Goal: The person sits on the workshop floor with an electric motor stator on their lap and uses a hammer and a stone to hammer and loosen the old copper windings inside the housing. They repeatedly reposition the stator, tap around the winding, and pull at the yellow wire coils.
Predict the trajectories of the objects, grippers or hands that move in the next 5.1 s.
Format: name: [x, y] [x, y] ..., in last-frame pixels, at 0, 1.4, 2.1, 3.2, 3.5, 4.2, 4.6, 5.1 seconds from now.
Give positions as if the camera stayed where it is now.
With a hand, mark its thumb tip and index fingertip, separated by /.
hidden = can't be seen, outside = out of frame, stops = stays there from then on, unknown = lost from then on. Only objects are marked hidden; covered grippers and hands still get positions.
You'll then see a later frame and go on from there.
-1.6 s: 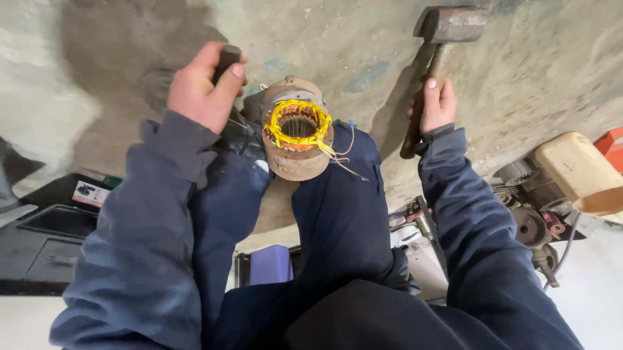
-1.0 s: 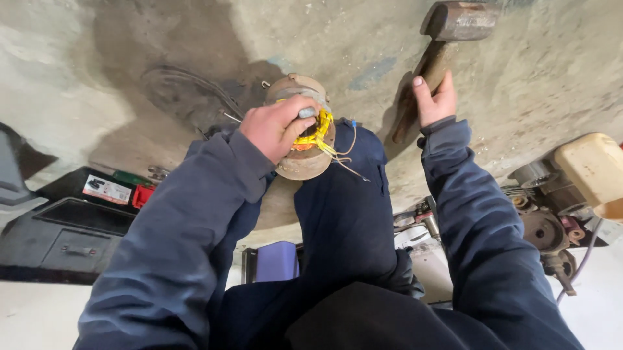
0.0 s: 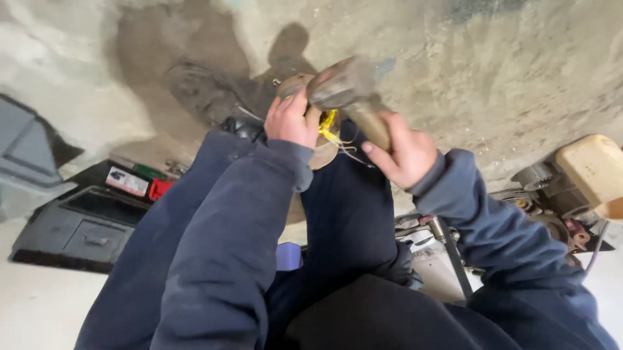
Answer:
club hammer with wooden handle: [358, 105] [423, 91] [432, 88] [435, 88] [433, 86] [433, 82] [436, 85] [391, 126]
motor stator with yellow-tied copper windings: [313, 134] [291, 132] [302, 127] [319, 129] [319, 129] [327, 132] [322, 132] [312, 126]
short steel chisel: hidden [236, 54] [291, 138] [277, 74] [314, 112] [327, 119] [327, 119] [316, 111]
left hand: [320, 100]/[313, 89] [255, 54]/[264, 55] [304, 156]/[292, 141] [298, 94]/[291, 76] [321, 114]/[323, 97] [325, 124]/[331, 103] [340, 118]/[328, 110] [324, 113]/[313, 103]
right hand: [370, 143]/[384, 109] [408, 123]/[421, 108] [417, 114]/[420, 109] [419, 111]/[423, 100] [417, 109]/[421, 100] [418, 105]/[422, 98] [419, 116]/[425, 107] [387, 174]/[394, 151]

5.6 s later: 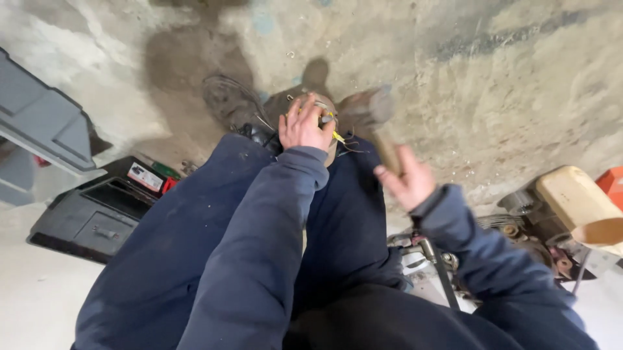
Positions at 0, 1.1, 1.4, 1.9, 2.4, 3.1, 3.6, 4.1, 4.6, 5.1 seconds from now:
club hammer with wooden handle: [377, 129] [438, 90] [369, 135] [387, 121] [455, 106] [420, 89] [416, 96] [414, 98] [414, 101] [408, 104]
motor stator with yellow-tied copper windings: [315, 130] [314, 129] [314, 128] [317, 128] [317, 129] [313, 127] [309, 128] [312, 137] [320, 138] [341, 124]
short steel chisel: [326, 120] [332, 116] [332, 118] [334, 115] [333, 114] [331, 123] [331, 129] [330, 135] [338, 137] [281, 80]
left hand: [330, 120]/[323, 113] [331, 118]/[323, 111] [331, 121]/[324, 110] [335, 117]/[321, 102] [336, 114]/[327, 106] [335, 113]/[331, 116] [339, 140]/[335, 120] [341, 149]/[343, 129] [337, 148]/[339, 135] [281, 86]/[300, 95]
right hand: [379, 171]/[390, 154] [421, 147]/[424, 132] [364, 174]/[377, 157] [387, 164]/[394, 148] [400, 148]/[405, 145] [416, 124]/[415, 121] [406, 124]/[408, 124] [406, 125]/[408, 124] [401, 127]/[404, 126] [399, 128]/[411, 119]

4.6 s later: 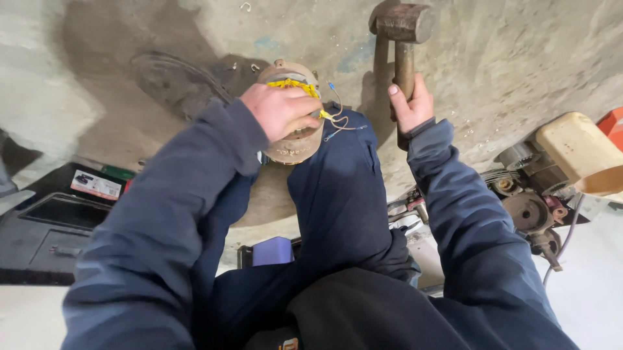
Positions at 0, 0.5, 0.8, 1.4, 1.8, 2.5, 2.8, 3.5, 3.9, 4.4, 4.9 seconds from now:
motor stator with yellow-tied copper windings: [293, 119] [301, 113] [297, 114] [289, 110] [293, 107] [300, 115] [300, 115] [309, 106] [307, 104] [306, 109] [297, 105]
short steel chisel: [315, 114] [205, 66] [236, 103] [244, 111] [247, 110] [227, 61] [286, 84] [298, 96] [300, 97] [307, 94] [304, 88]
left hand: [315, 127]/[317, 110] [201, 78]/[242, 80] [259, 110]/[253, 95] [275, 133]/[254, 81] [278, 129]/[259, 77] [250, 61]/[255, 55] [307, 87]/[308, 69] [315, 103]/[320, 86] [327, 87]/[317, 91] [318, 78]/[316, 67] [313, 83]/[306, 72]
right hand: [391, 87]/[395, 85] [389, 88]/[402, 75] [406, 87]/[426, 68] [301, 153]/[328, 82] [299, 152]/[325, 87] [334, 135]/[352, 92] [428, 84]/[443, 66] [467, 32]/[446, 66] [466, 32]/[446, 64] [452, 48]/[444, 60] [388, 79]/[403, 65]

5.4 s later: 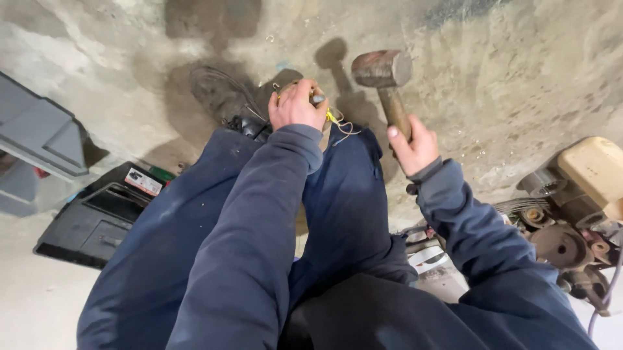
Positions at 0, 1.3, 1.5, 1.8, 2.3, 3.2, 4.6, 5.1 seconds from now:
club hammer with wooden handle: [388, 94] [360, 111] [552, 68] [365, 101] [459, 41] [424, 87] [461, 86] [390, 126]
motor stator with yellow-tied copper windings: [307, 120] [304, 115] [305, 112] [304, 111] [306, 116] [300, 107] [302, 129] [296, 127]
short steel chisel: [317, 99] [318, 94] [321, 95] [318, 97] [321, 103] [266, 88] [312, 106] [303, 124]
left hand: [323, 99]/[315, 87] [326, 97]/[301, 66] [327, 100]/[305, 70] [321, 98]/[302, 67] [326, 103]/[321, 88] [286, 90]/[284, 80] [317, 112]/[315, 93] [321, 121]/[326, 107]
right hand: [391, 127]/[397, 128] [376, 143]/[388, 138] [470, 72]/[454, 103] [385, 127]/[389, 126] [451, 94]/[436, 101] [421, 117]/[416, 130] [435, 148]/[410, 156] [396, 155]/[391, 162]

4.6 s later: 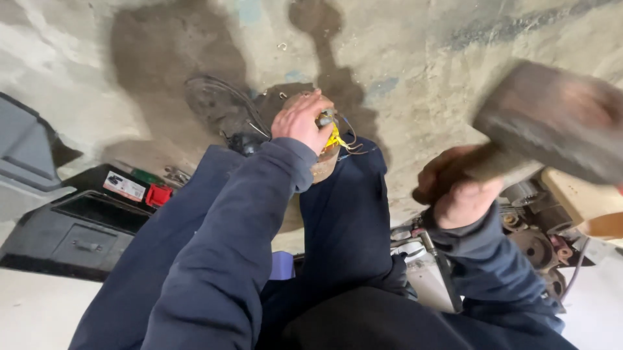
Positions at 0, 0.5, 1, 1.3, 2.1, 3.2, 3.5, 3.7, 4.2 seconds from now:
club hammer with wooden handle: [521, 148] [407, 147] [419, 129] [416, 130] [421, 131] [420, 127] [417, 125] [415, 125] [398, 133]
motor stator with yellow-tied copper windings: [313, 142] [310, 143] [305, 141] [298, 145] [310, 143] [312, 143] [309, 144] [306, 148] [302, 138]
short steel chisel: [325, 119] [318, 140] [257, 129] [283, 144] [266, 89] [313, 138] [310, 132] [305, 130] [308, 121]
left hand: [330, 125]/[329, 105] [338, 139]/[342, 124] [281, 142]/[278, 123] [296, 169]/[287, 144] [281, 95]/[280, 87] [311, 143]/[324, 123] [314, 139]/[316, 125] [325, 127]/[314, 124] [319, 122]/[311, 111]
right hand: [470, 192]/[438, 192] [407, 172]/[400, 177] [422, 153]/[410, 164] [418, 153]/[409, 163] [419, 153]/[411, 163] [421, 149]/[412, 158] [418, 147]/[411, 158] [417, 148]/[409, 159] [403, 159]/[407, 162]

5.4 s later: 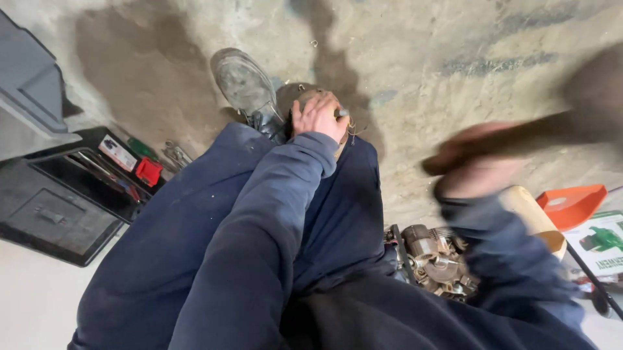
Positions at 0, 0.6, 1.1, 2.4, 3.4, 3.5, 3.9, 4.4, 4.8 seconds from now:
club hammer with wooden handle: [565, 124] [378, 124] [386, 121] [494, 114] [453, 107] [454, 107] [451, 108] [451, 102] [453, 100]
short steel chisel: [341, 114] [338, 111] [338, 108] [346, 110] [274, 110] [279, 108] [312, 143] [328, 146] [322, 151]
left hand: [345, 116]/[338, 107] [345, 113]/[331, 98] [343, 112]/[335, 103] [348, 113]/[340, 103] [293, 115]/[289, 113] [296, 111]/[295, 107] [324, 159]/[308, 138] [341, 155]/[318, 137] [336, 159]/[314, 143]
right hand: [435, 144]/[450, 148] [389, 153]/[398, 150] [402, 153]/[405, 148] [417, 147]/[423, 144] [449, 126]/[436, 134] [448, 126]/[434, 135] [444, 124]/[429, 136] [452, 120]/[424, 133] [456, 121]/[424, 130]

